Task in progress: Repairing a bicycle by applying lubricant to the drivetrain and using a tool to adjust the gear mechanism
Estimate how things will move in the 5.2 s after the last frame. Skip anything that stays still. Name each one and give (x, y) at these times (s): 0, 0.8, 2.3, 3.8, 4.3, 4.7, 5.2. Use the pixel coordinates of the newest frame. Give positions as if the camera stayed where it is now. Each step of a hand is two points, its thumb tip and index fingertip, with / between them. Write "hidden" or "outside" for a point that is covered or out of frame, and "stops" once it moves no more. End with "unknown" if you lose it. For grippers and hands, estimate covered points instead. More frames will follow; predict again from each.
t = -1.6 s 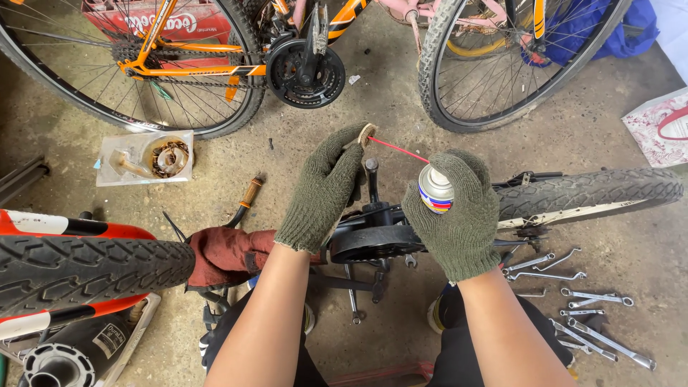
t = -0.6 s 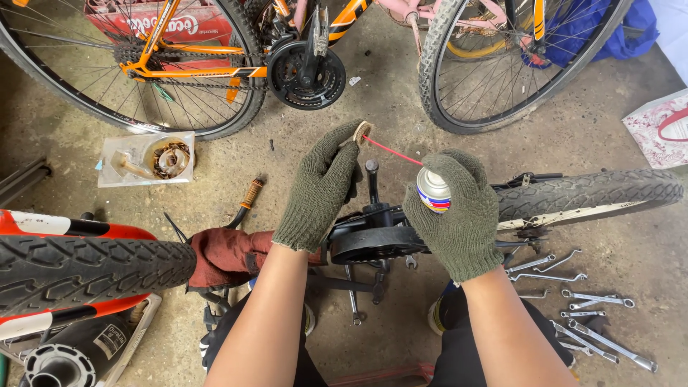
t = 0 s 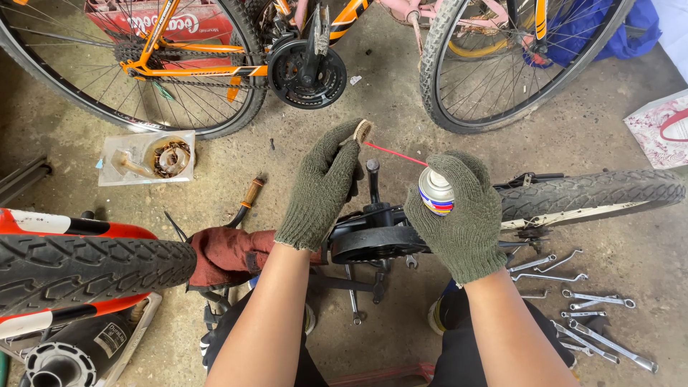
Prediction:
lubricant spray can with red straw: (436, 192) (437, 192) (438, 191) (436, 191) (435, 190) (472, 201) (486, 311)
white and green toothbrush: (360, 140) (362, 143) (366, 145) (360, 145) (364, 144) (359, 139) (345, 129)
left hand: (352, 143)/(361, 124) (357, 147)/(365, 129) (357, 150)/(366, 132) (353, 148)/(362, 129) (360, 149)/(367, 130) (352, 144)/(361, 128) (341, 134)/(351, 128)
right hand: (413, 193)/(434, 160) (416, 191)/(438, 160) (412, 189)/(436, 161) (413, 190)/(435, 160) (412, 187)/(434, 160) (447, 194)/(501, 161) (495, 325)/(473, 274)

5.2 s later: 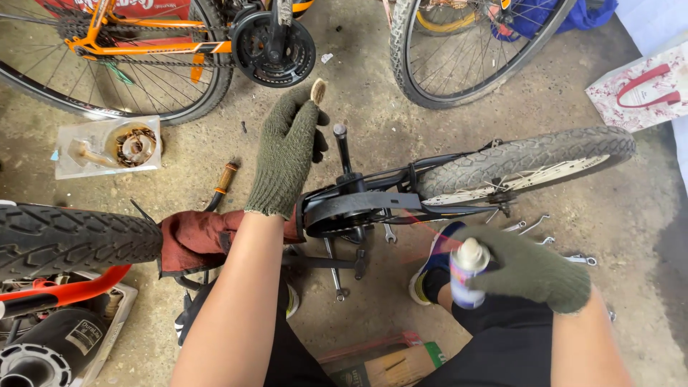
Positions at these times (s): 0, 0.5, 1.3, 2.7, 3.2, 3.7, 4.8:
lubricant spray can with red straw: (468, 275) (409, 266) hidden hidden hidden hidden hidden
white and green toothbrush: (317, 99) (326, 95) (297, 117) (325, 335) (395, 311) (415, 312) (371, 264)
left hand: (312, 104)/(324, 98) (324, 96)/(334, 91) (292, 90)/(292, 75) (298, 314)/(275, 287) (368, 330)/(367, 302) (371, 296)/(365, 274) (338, 263)/(325, 251)
right hand: (476, 287)/(454, 241) (410, 270)/(399, 246) (402, 267)/(390, 254) outside/(385, 301) (409, 358)/(399, 320) (438, 354)/(433, 321) (374, 277)/(372, 255)

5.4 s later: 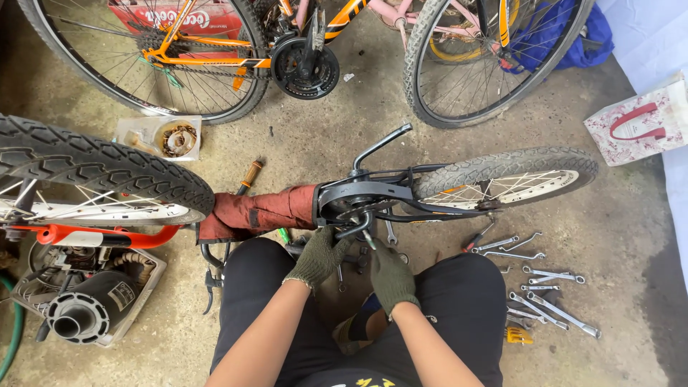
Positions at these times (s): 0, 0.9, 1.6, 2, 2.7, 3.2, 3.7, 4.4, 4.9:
white and green toothbrush: (370, 241) (384, 241) (395, 214) (409, 202) (416, 206) (413, 203) (413, 205) (408, 202) (405, 202)
small black and red bicycle: (331, 202) (333, 205) (335, 202) (332, 200) (348, 202) (350, 199) (345, 197) (341, 190) (345, 195)
left hand: (350, 240)/(343, 237) (347, 239)/(341, 239) (342, 236)/(332, 224) (345, 238)/(328, 223) (360, 182)/(364, 168) (356, 166)/(365, 164) (358, 166)/(366, 168) (351, 172)/(360, 173) (357, 165)/(350, 148)
right hand: (373, 259)/(372, 237) (381, 258)/(384, 249) (401, 229)/(411, 223) (410, 213)/(424, 213) (426, 219)/(435, 226) (419, 219)/(425, 224) (426, 219)/(430, 218) (427, 211)/(429, 220) (428, 232)/(425, 207)

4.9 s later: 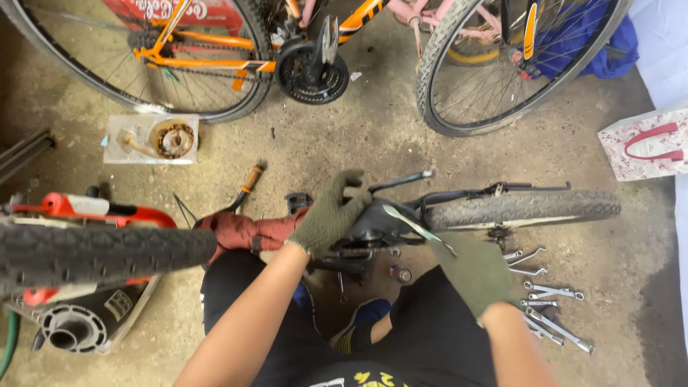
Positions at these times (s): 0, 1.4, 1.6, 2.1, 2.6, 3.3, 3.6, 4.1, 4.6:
white and green toothbrush: (417, 228) (394, 220) (417, 234) (424, 233) (421, 227) (384, 232) (412, 234) (422, 235) (441, 246)
left hand: (370, 195)/(363, 172) (368, 196)/(374, 186) (368, 197)/(368, 199) (365, 199)/(364, 203) (368, 198)/(369, 203) (367, 197)/(370, 199) stops
right hand: (440, 263)/(438, 235) (408, 240)/(412, 228) (424, 247)/(432, 244) (443, 258)/(447, 263) (438, 250)/(444, 251) (409, 249)/(412, 230) (437, 243)/(439, 240) (445, 246)/(450, 241) (458, 256)/(460, 245)

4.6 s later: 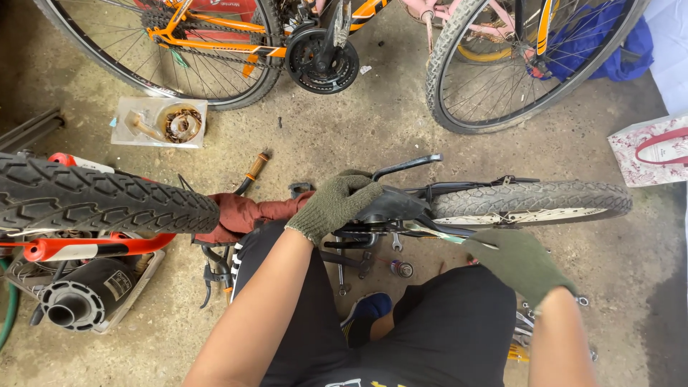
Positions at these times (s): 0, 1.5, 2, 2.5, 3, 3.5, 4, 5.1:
white and green toothbrush: (446, 236) (417, 228) (417, 232) (414, 231) (443, 234) (419, 233) (418, 234) (424, 240)
small black and red bicycle: (363, 213) (352, 209) (354, 211) (354, 211) (358, 212) (348, 218) stops
left hand: (375, 182)/(380, 186) (391, 199)/(388, 192) (385, 208)/(386, 198) (385, 207)/(385, 199) (386, 183)/(387, 174) (390, 188)/(397, 171) (399, 179)/(389, 184) (398, 176)/(393, 179)
right hand: (463, 246)/(465, 237) (429, 233)/(431, 217) (443, 231)/(445, 224) (435, 231)/(435, 218) (472, 234)/(471, 226) (443, 229)/(440, 223) (442, 234)/(444, 228) (431, 250)/(447, 226)

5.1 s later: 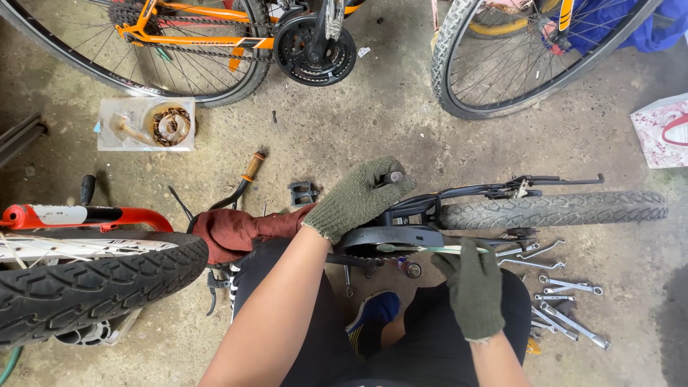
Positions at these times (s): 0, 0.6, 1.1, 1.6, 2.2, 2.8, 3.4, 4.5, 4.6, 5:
white and green toothbrush: (435, 249) (431, 245) (433, 245) (444, 245) (455, 244) (435, 242) (440, 243) (438, 233) stops
small black and red bicycle: (353, 236) (351, 236) (350, 233) (352, 231) (351, 232) (350, 231) (375, 247) (378, 261) (376, 260) (376, 256)
left hand: (405, 188)/(400, 190) (398, 184)/(394, 189) (383, 173)/(390, 167) (368, 169)/(384, 169) (366, 170)/(382, 171) (359, 166)/(379, 167) (396, 215)/(373, 197) (383, 273)/(386, 231) (381, 269)/(382, 230) (376, 265)/(380, 226)
right hand: (442, 259)/(461, 235) (449, 238)/(441, 236) (461, 241)/(453, 235) (470, 243)/(462, 238) (478, 242)/(469, 239) (460, 242)/(456, 234) (471, 242)/(476, 238) (480, 239)/(483, 235) (476, 237)/(480, 233) (488, 240)/(492, 242)

